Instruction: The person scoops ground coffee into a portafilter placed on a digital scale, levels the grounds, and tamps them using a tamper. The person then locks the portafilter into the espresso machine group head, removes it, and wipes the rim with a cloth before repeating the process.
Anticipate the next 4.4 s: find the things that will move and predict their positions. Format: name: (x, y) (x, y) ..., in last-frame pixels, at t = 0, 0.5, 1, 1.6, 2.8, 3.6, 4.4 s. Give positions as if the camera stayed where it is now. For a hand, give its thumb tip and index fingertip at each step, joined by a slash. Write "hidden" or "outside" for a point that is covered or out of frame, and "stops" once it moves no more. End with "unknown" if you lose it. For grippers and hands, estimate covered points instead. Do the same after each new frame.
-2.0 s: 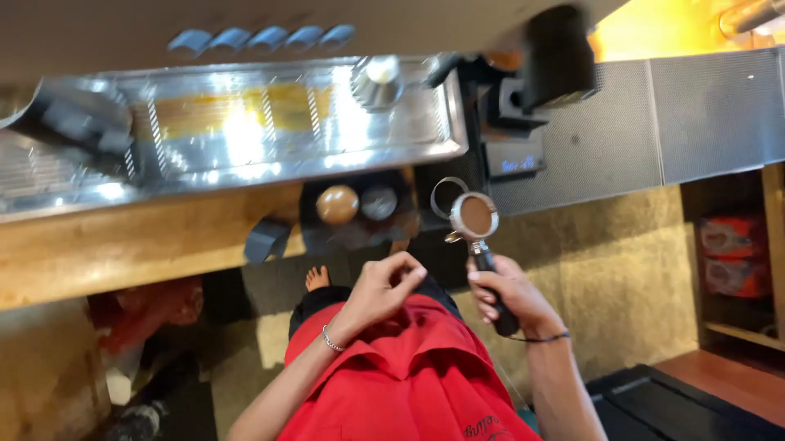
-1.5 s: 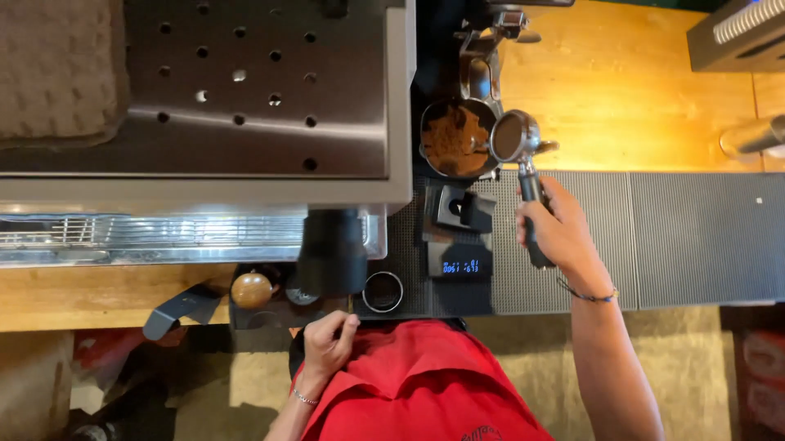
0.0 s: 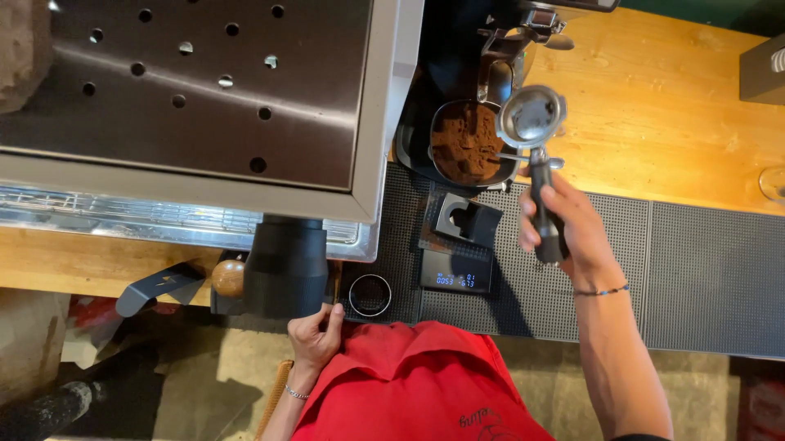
black-handled portafilter: (536, 147) (530, 199) (472, 279) (500, 270) (499, 226) stops
metal dosing ring: (369, 295) (369, 295) (382, 299) (485, 243) (472, 213) stops
metal spoon: (518, 158) (518, 158) (518, 158) (518, 158) (526, 155) (521, 151) (527, 144)
left hand: (338, 307)/(331, 329) (361, 304)/(350, 302) (401, 313)/(380, 274) (471, 302)/(450, 256) (461, 309)/(492, 279) (446, 171)/(436, 142) (434, 150)/(427, 137)
right hand: (541, 191)/(521, 176) (535, 250)/(503, 224) (481, 317)/(480, 312) (502, 298)/(507, 303) (525, 167)/(534, 148) (513, 162)/(505, 153) (533, 158)/(525, 154)

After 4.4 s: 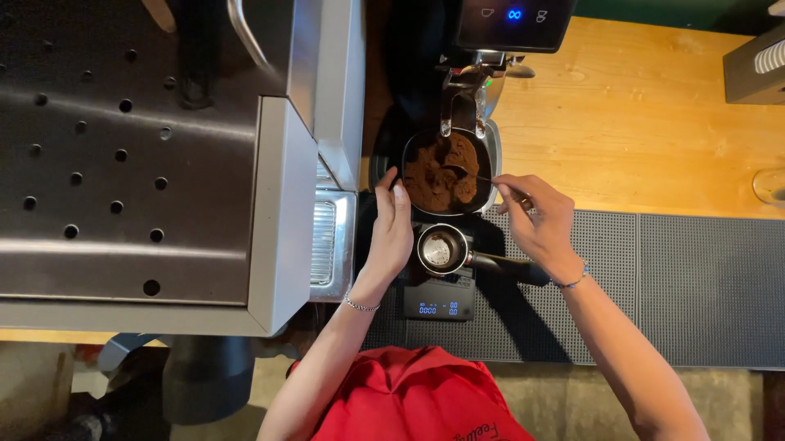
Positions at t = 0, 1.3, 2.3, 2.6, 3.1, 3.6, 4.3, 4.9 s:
metal spoon: (488, 180) (513, 170) (514, 224) (499, 179) (519, 186) (500, 240) (519, 220) (504, 170)
left hand: (397, 189)/(395, 172) (393, 202)/(394, 175) (386, 213)/(392, 187) stops
right hand: (501, 187)/(493, 184) (536, 156)/(530, 157) (542, 224)/(536, 220) (523, 172)/(517, 171) (545, 172)/(538, 178) (534, 243)/(524, 242) (551, 205)/(541, 205) (528, 167)/(522, 164)

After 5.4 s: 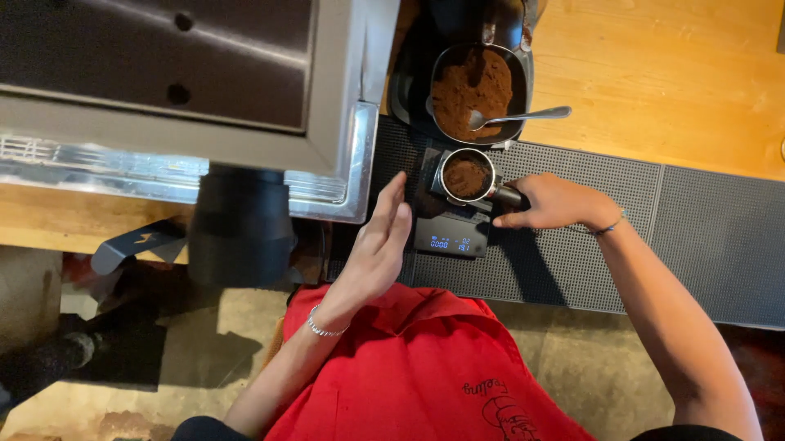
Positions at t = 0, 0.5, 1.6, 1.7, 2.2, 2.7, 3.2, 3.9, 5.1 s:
black-handled portafilter: (493, 190) (398, 273) (271, 311) (287, 304) (282, 312) (287, 305) (282, 307) (270, 307) (277, 305)
metal dosing ring: (467, 174) (407, 234) (300, 280) (313, 275) (274, 292) (316, 274) hidden hidden hidden
round black coffee leveler: (279, 240) (279, 240) (279, 240) (279, 240) (279, 240) (279, 240) (258, 268) (322, 273) (274, 246)
left hand: (402, 203)/(404, 173) (319, 326)/(332, 320) (304, 342)/(310, 337) (317, 333)/(311, 344) (314, 335)/(314, 344) (318, 336)/(320, 343) (319, 334)/(320, 344) (310, 333)/(313, 344) (312, 335)/(315, 346)
right hand: (500, 221)/(518, 216) (414, 302)/(424, 305) (286, 309)/(288, 323) (273, 313)/(312, 291) (264, 313)/(282, 268) (281, 266)/(308, 233) (258, 294)/(247, 247) (265, 242)/(318, 278) (268, 270)/(255, 213)

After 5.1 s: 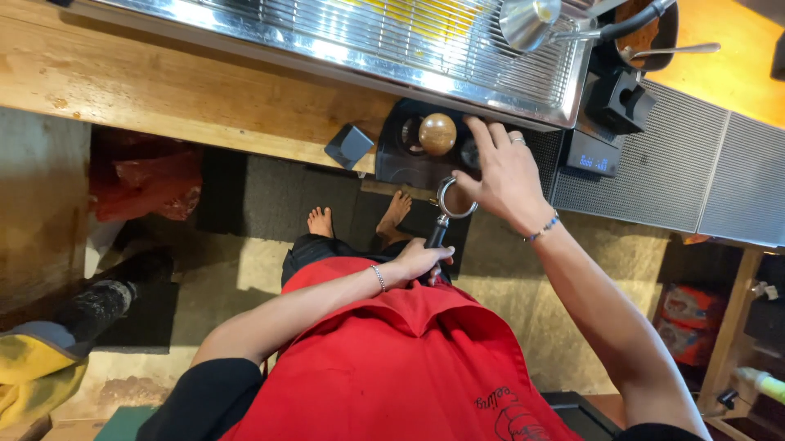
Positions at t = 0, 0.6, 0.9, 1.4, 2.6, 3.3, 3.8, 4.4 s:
black-handled portafilter: (444, 218) (441, 224) (440, 229) (438, 227) (428, 205) outside hidden hidden
wooden-handled tamper: (437, 134) (458, 195) (453, 187) (452, 163) (433, 129) stops
left hand: (452, 253)/(452, 264) (448, 254)/(446, 264) (449, 257)/(445, 267) (452, 256)/(449, 267) (473, 250)/(470, 253) (337, 187)/(341, 168) outside outside
right hand: (459, 177)/(468, 116) (463, 209)/(471, 207) (451, 211)/(459, 203) (461, 189)/(453, 162) (426, 271)/(435, 277) outside (442, 1)/(453, 7) outside

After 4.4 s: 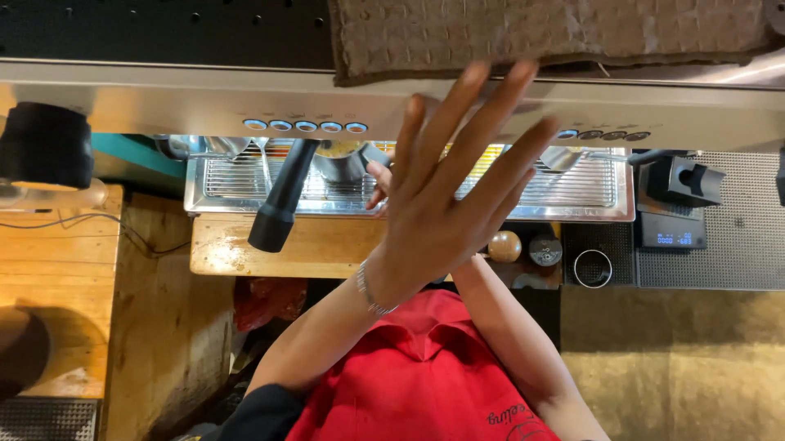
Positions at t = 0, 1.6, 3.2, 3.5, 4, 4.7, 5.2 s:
black-handled portafilter: (285, 194) (272, 166) outside outside outside outside outside
left hand: (527, 152)/(556, 119) (268, 438)/(280, 414) outside outside outside outside outside
right hand: (425, 167)/(430, 160) (266, 128)/(284, 145) (225, 431)/(220, 420) outside outside outside outside

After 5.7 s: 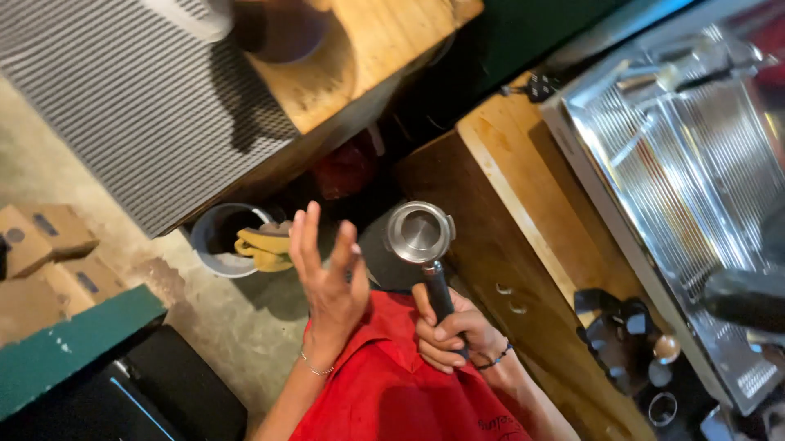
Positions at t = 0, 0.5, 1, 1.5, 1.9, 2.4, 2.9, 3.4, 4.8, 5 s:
black-handled portafilter: (429, 263) (629, 418) outside outside outside outside outside stops
metal dosing ring: (662, 409) (662, 409) (662, 409) (702, 420) outside outside outside stops
left hand: (345, 253)/(350, 226) (607, 427)/(605, 427) (644, 435)/(648, 425) (669, 421)/(703, 408) outside outside outside outside (707, 417)/(706, 401) (691, 411)/(694, 399)
right hand: (431, 339)/(433, 321) outside/(563, 439) outside outside outside outside outside outside outside outside

